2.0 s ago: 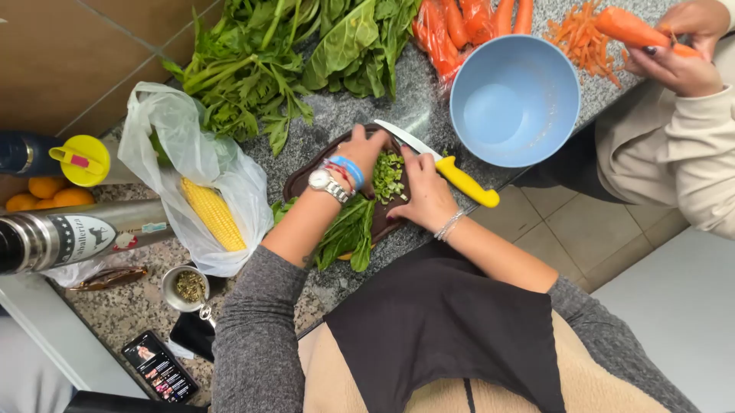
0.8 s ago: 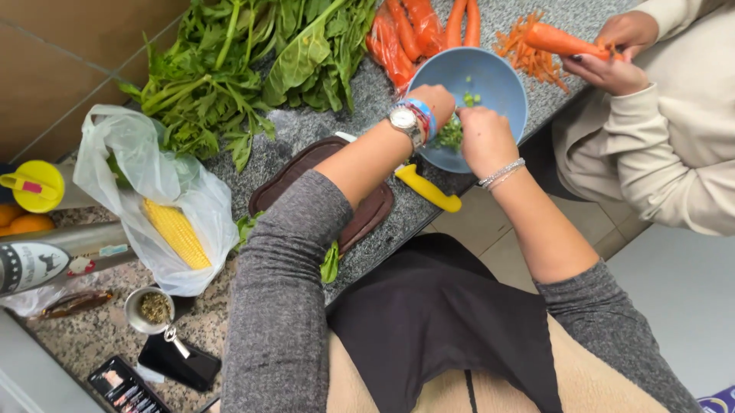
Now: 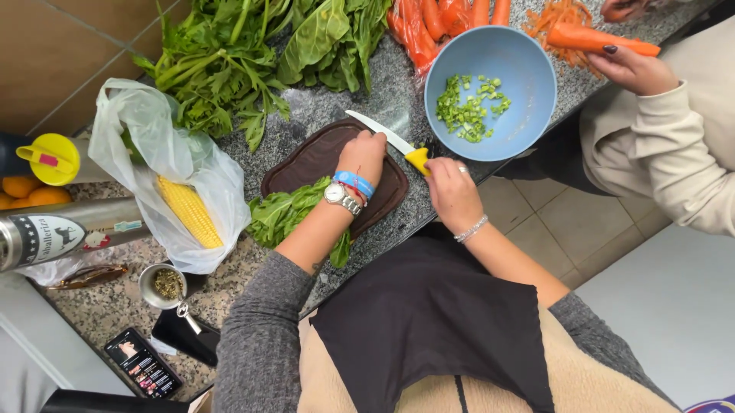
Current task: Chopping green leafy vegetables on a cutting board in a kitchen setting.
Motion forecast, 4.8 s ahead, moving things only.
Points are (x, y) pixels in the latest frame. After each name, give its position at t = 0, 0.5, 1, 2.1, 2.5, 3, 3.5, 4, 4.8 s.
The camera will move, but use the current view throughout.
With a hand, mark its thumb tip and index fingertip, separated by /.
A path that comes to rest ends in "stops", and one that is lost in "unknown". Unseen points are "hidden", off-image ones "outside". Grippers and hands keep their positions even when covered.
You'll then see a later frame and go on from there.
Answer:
yellow-handled knife: (413, 156) (405, 148) (400, 170) stops
left hand: (381, 149)/(379, 147) (362, 143)/(360, 137) (456, 102)/(460, 102) (346, 145)/(342, 138) (318, 128)/(317, 129) (351, 227)/(308, 186) (340, 219)/(317, 187) (339, 216)/(310, 182) (344, 215)/(327, 191)
right hand: (427, 178)/(428, 163) (423, 159)/(424, 132) (422, 151)/(421, 146) (468, 115)/(466, 116) (383, 200)/(364, 161) (362, 192)/(339, 176) (352, 187)/(324, 169) (346, 179)/(340, 173) (467, 91)/(460, 89)

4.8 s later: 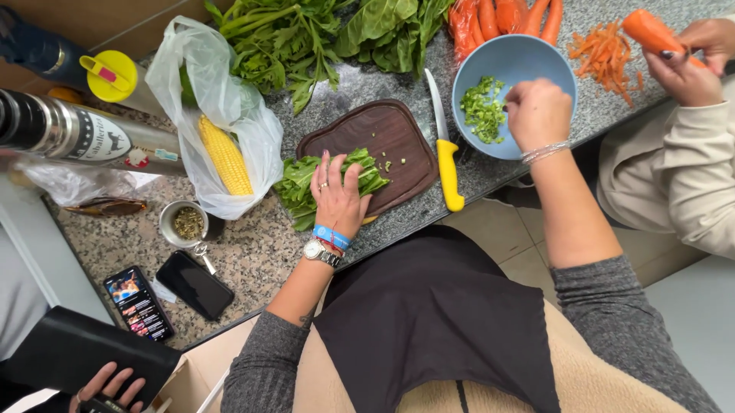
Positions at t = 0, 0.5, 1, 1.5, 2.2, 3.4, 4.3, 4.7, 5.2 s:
yellow-handled knife: (444, 143) (444, 143) (444, 143) (444, 143) (457, 139) (428, 156) (419, 157) (431, 163) (425, 158)
small bunch of green leaves: (328, 184) (320, 185) (320, 185) (320, 185) (337, 184) (331, 160) (332, 158) (329, 159) (325, 159)
left hand: (368, 196)/(360, 167) (404, 155)/(405, 150) (408, 154)/(407, 152) (482, 122)/(477, 112) (400, 207)/(365, 136) (372, 144)/(363, 118) (371, 141)/(365, 120) (371, 142)/(368, 117) (369, 143)/(364, 122)
right hand: (511, 104)/(506, 101) (497, 100)/(494, 98) (510, 108)/(514, 103) (534, 123)/(537, 118) (440, 184)/(463, 171) (427, 194)/(437, 178) (414, 190)/(429, 186) (424, 193)/(437, 187) (417, 192)/(432, 188)

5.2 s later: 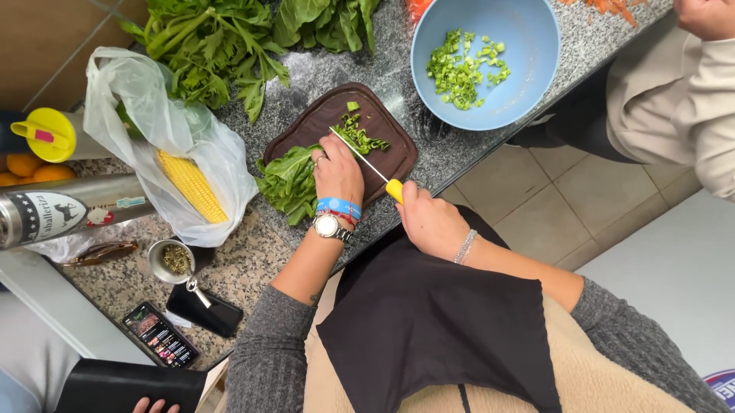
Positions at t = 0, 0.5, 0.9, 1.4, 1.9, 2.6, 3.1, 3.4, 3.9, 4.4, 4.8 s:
yellow-handled knife: (389, 184) (380, 176) (405, 192) (389, 190) (383, 180) (391, 189) (381, 182) (410, 197) (391, 190) (376, 186) (404, 203)
left hand: (338, 157)/(326, 136) (338, 157)/(326, 137) (349, 161)/(328, 133) (336, 160)/(326, 142) (336, 158)/(324, 144) (352, 162)/(329, 143) (336, 159)/(331, 155) (359, 164)/(331, 137) (358, 166)/(328, 150) (345, 162)/(332, 162) (353, 167)/(322, 142)
right hand: (397, 207)/(412, 198) (388, 195)/(401, 187) (410, 211)/(425, 201) (396, 210)/(411, 202) (391, 201)/(404, 192) (398, 211)/(414, 202) (387, 202)/(401, 193) (418, 221)/(430, 207) (398, 212)/(414, 201) (381, 207)/(396, 197) (412, 225)/(426, 212)

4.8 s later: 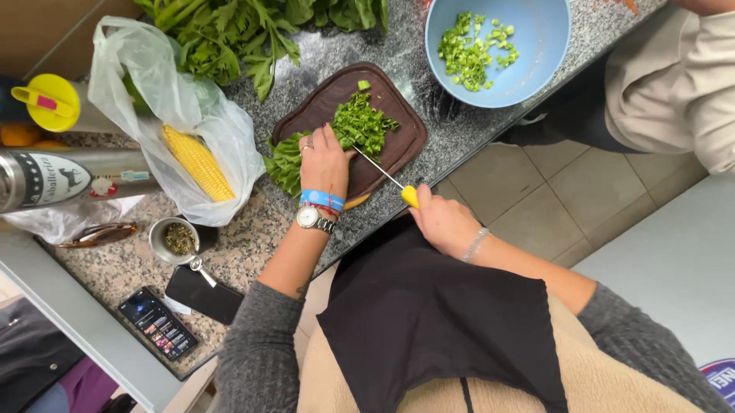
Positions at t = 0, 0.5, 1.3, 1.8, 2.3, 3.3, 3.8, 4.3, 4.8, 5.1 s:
yellow-handled knife: (404, 190) (382, 178) (391, 189) (417, 153) (424, 120) (435, 120) stops
small bunch of green leaves: (294, 163) (291, 165) (291, 166) (282, 179) (318, 191) stops
pile of chopped green leaves: (363, 124) (363, 124) (363, 124) (363, 124) (363, 124) (369, 131) (378, 121) (418, 96) (504, 52) (473, 52)
left hand: (354, 155)/(324, 128) (341, 148)/(325, 143) (339, 148)/(325, 145) (349, 159)/(317, 145) (317, 122)/(322, 111) (335, 159)/(364, 88) (358, 142)/(376, 91) (399, 98)/(409, 68) (487, 21)/(492, 20) (447, 38)/(451, 38)
right hand: (412, 213)/(426, 201) (388, 199)/(403, 190) (400, 210)/(411, 197) (426, 176)/(439, 161) (426, 151)/(444, 127) (384, 171)/(401, 95) (382, 144)/(386, 91) (425, 113)/(429, 74) (533, 41)/(527, 17) (463, 92)/(463, 80)

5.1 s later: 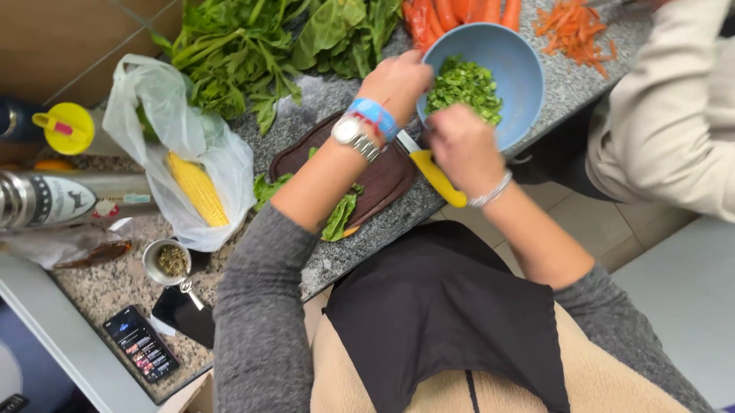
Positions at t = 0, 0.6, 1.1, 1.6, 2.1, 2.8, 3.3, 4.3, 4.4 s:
yellow-handled knife: (417, 154) (417, 154) (417, 154) (417, 154) (402, 150) (368, 190) (369, 197) (401, 193) (405, 191)
left hand: (418, 88)/(421, 88) (299, 167)/(292, 160) (325, 160)/(323, 148) (334, 157)/(322, 150) (330, 148)/(323, 150) (330, 150)/(324, 150) (321, 157)/(314, 153) (324, 155)/(317, 143) (350, 170)/(324, 136)
right hand: (431, 135)/(431, 125) (350, 201)/(342, 196) (448, 109)/(440, 92) (469, 109)/(453, 92) (417, 181)/(426, 161) (378, 214)/(368, 184) (382, 223)/(372, 195) (414, 221)/(407, 188) (417, 219)/(410, 186)

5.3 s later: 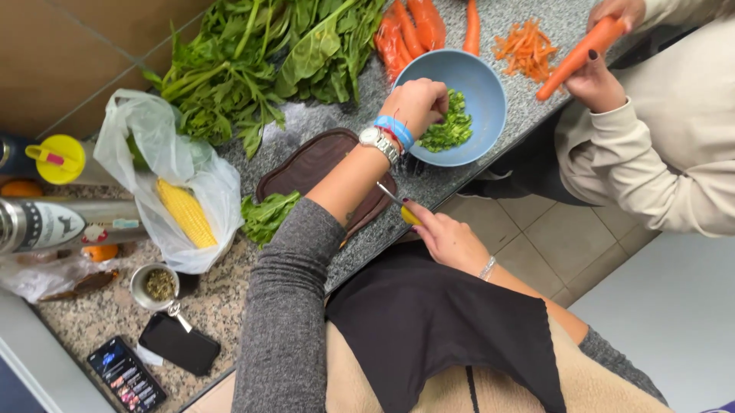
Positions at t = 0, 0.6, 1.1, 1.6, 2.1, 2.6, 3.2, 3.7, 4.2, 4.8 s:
yellow-handled knife: (402, 205) (387, 201) (380, 200) (387, 192) (383, 195) (371, 208) (375, 207) (375, 207) (374, 210) (369, 206)
small bunch of green leaves: (272, 216) (292, 227) (291, 218) (299, 197) (304, 191) (302, 193) (295, 196) (298, 197) stops
left hand: (440, 118)/(441, 108) (360, 228)/(302, 184) (332, 223)/(288, 192) (320, 191)/(317, 178) (329, 194)/(319, 160) (329, 198)/(311, 164) (336, 197)/(311, 163) (321, 185)/(312, 169) (335, 196)/(318, 166) (337, 195)/(319, 170)
right hand: (416, 228)/(410, 201) (403, 223)/(405, 190) (397, 221)/(398, 188) (402, 214)/(403, 183) (396, 225)/(394, 189) (387, 243)/(381, 204) (392, 239)/(383, 205) (389, 240)/(380, 207) (389, 241)/(378, 209) (386, 237)/(372, 208)

